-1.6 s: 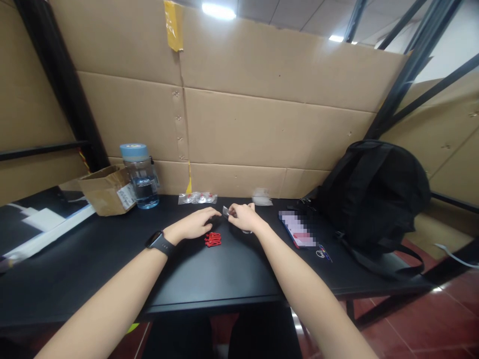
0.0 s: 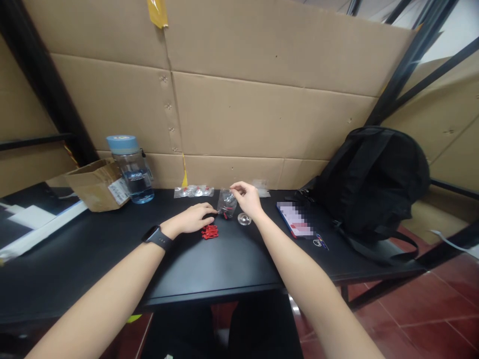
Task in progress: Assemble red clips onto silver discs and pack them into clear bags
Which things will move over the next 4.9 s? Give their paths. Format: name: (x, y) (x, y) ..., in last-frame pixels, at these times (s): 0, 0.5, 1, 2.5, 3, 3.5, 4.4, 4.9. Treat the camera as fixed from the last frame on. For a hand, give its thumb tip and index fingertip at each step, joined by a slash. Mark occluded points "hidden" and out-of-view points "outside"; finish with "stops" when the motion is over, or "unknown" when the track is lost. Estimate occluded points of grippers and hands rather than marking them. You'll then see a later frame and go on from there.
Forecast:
clear plastic bag: (227, 202) (231, 193) (218, 202) (214, 199) (225, 201) (258, 203) (256, 196) (253, 188)
left hand: (215, 219)/(219, 214) (216, 207)/(217, 202) (219, 202)/(214, 192) (214, 201)/(214, 186) (218, 207)/(223, 194) (212, 204)/(217, 198) (213, 209)/(220, 206) (213, 210)/(220, 207)
right hand: (232, 190)/(230, 189) (242, 181)/(240, 180) (222, 199)/(227, 183) (222, 210)/(213, 201) (232, 204)/(226, 204) (265, 205)/(261, 206) (263, 201)/(260, 201) (258, 195)/(257, 190)

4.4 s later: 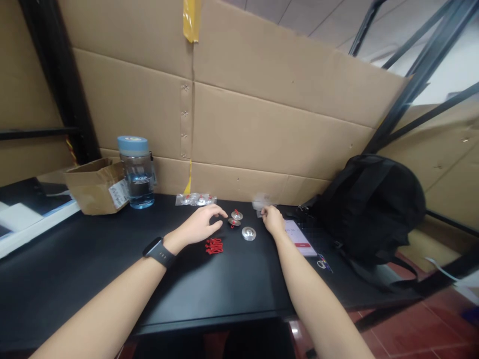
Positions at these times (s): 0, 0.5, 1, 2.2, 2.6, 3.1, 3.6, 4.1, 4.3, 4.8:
clear plastic bag: (261, 209) (258, 201) (257, 201) hidden (264, 201) stops
silver disc: (234, 222) (234, 222) (234, 222) (234, 222) (236, 225) (232, 227) (237, 232) (239, 236) (244, 229) (248, 231)
small red clip: (232, 226) (232, 226) (232, 226) (232, 226) (231, 228) (230, 230) (227, 231) (224, 232) (223, 232) (219, 241)
left hand: (221, 221)/(228, 218) (221, 222)/(227, 219) (221, 223)/(229, 218) (219, 223)/(226, 226) (220, 218)/(225, 215) (228, 225)/(228, 227) (226, 219)/(225, 222) (230, 230)/(228, 234) (222, 231)/(219, 235) (217, 239)/(216, 243)
right hand: (267, 214)/(262, 214) (261, 208)/(260, 202) (262, 204)/(259, 202) (251, 209)/(246, 207) (233, 223)/(229, 225) (230, 226)/(228, 225) (240, 227)/(235, 226) (239, 228)/(234, 226) (243, 224)/(239, 221) (250, 224)/(247, 223)

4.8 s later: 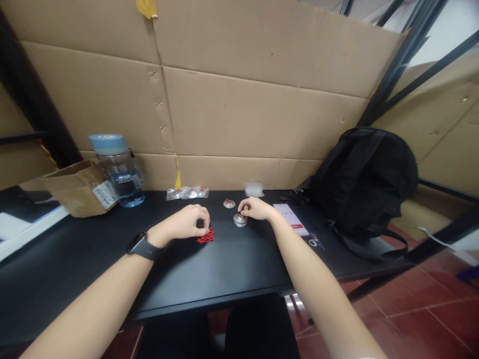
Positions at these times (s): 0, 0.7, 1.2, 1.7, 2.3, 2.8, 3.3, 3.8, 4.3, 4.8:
clear plastic bag: (174, 194) (174, 194) (174, 194) (174, 194) (174, 194) (174, 194) (169, 197) (210, 204) (218, 199) (214, 202)
silver disc: (229, 203) (225, 200) (219, 209) (239, 207) (240, 219) stops
small red clip: (228, 200) (224, 201) (218, 207) (210, 224) hidden hidden hidden hidden hidden hidden
left hand: (206, 229)/(205, 233) (214, 212)/(217, 209) (211, 212)/(213, 213) (203, 223)/(205, 224) (200, 215)/(197, 214) (179, 202)/(175, 191) (170, 200)/(167, 196) (212, 210)/(214, 192) (210, 211)/(210, 205) (207, 212)/(212, 205)
right hand: (242, 212)/(239, 212) (230, 207)/(221, 198) (215, 221)/(210, 204) (238, 218)/(231, 206) (243, 228)/(237, 218) (239, 224)/(235, 213) (234, 218)/(232, 209) (216, 209)/(213, 201) (227, 195)/(229, 197) (227, 196)/(228, 198)

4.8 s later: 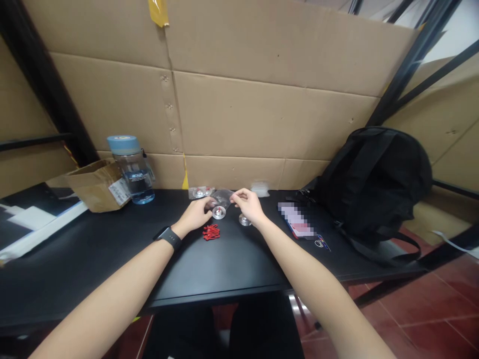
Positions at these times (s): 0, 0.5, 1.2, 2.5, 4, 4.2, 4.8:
clear plastic bag: (220, 201) (220, 205) (226, 201) (258, 190) stops
silver disc: hidden hidden hidden (216, 213) (216, 213) (213, 210) (218, 201)
small red clip: hidden hidden hidden hidden hidden (217, 207) (225, 225)
left hand: (213, 211)/(218, 204) (218, 198)/(219, 199) (221, 201)/(227, 200) (220, 209)/(224, 199) (209, 211)/(211, 213) (211, 206)/(213, 208) (218, 204)/(213, 192)
right hand: (232, 196)/(234, 198) (227, 198)/(230, 196) (230, 195)/(231, 194) (260, 197)/(257, 196) (234, 201)/(230, 200) (214, 219)/(217, 212) (216, 207)/(227, 199)

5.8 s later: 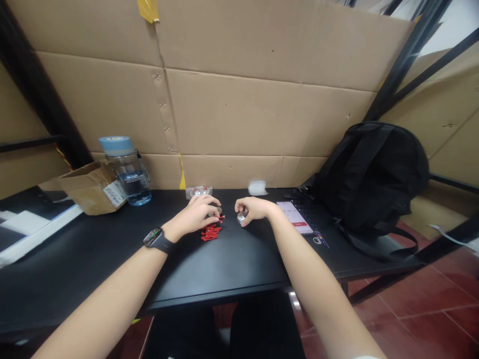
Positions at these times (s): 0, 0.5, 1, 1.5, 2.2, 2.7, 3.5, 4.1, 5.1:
clear plastic bag: (193, 192) (193, 192) (193, 192) (193, 192) (193, 192) (193, 193) (218, 204) (222, 201) (218, 196)
silver disc: (214, 212) (214, 213) (217, 209) (244, 211) (243, 216) stops
small red clip: (215, 212) (215, 212) (216, 208) (213, 223) hidden hidden hidden hidden hidden
left hand: (219, 220)/(219, 220) (211, 207)/(214, 207) (215, 208)/(214, 210) (214, 220)/(212, 222) (201, 209)/(202, 204) (197, 200)/(192, 191) (218, 208)/(220, 194) (218, 210)/(219, 204) (215, 196)/(202, 194)
right hand: (243, 226)/(237, 213) (222, 215)/(217, 213) (219, 208)/(214, 210) (242, 206)/(239, 207) (241, 217)/(242, 213) (239, 213)/(241, 212) (222, 201)/(219, 201) (227, 191)/(223, 191) (229, 190)/(234, 178)

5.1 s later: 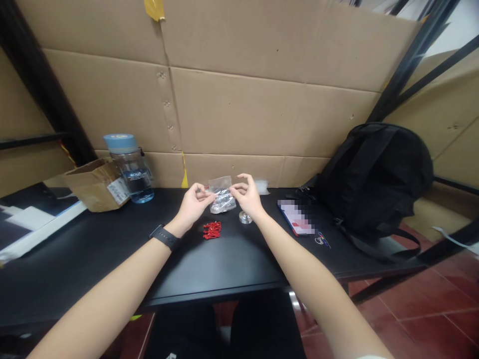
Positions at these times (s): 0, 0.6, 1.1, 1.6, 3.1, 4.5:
clear plastic bag: (221, 194) (228, 189) (256, 187) hidden (259, 187) (259, 187)
silver disc: hidden (218, 209) (218, 209) (218, 209) (222, 204) (245, 215)
small red clip: hidden hidden hidden (216, 205) (221, 203) (217, 223)
left hand: (217, 195)/(205, 193) (217, 197)/(211, 194) (215, 202)/(213, 197) (213, 204)/(215, 200) (220, 201)/(221, 196) (211, 225)/(215, 222)
right hand: (232, 189)/(237, 177) (231, 196)/(227, 197) (257, 193)/(256, 192) unknown

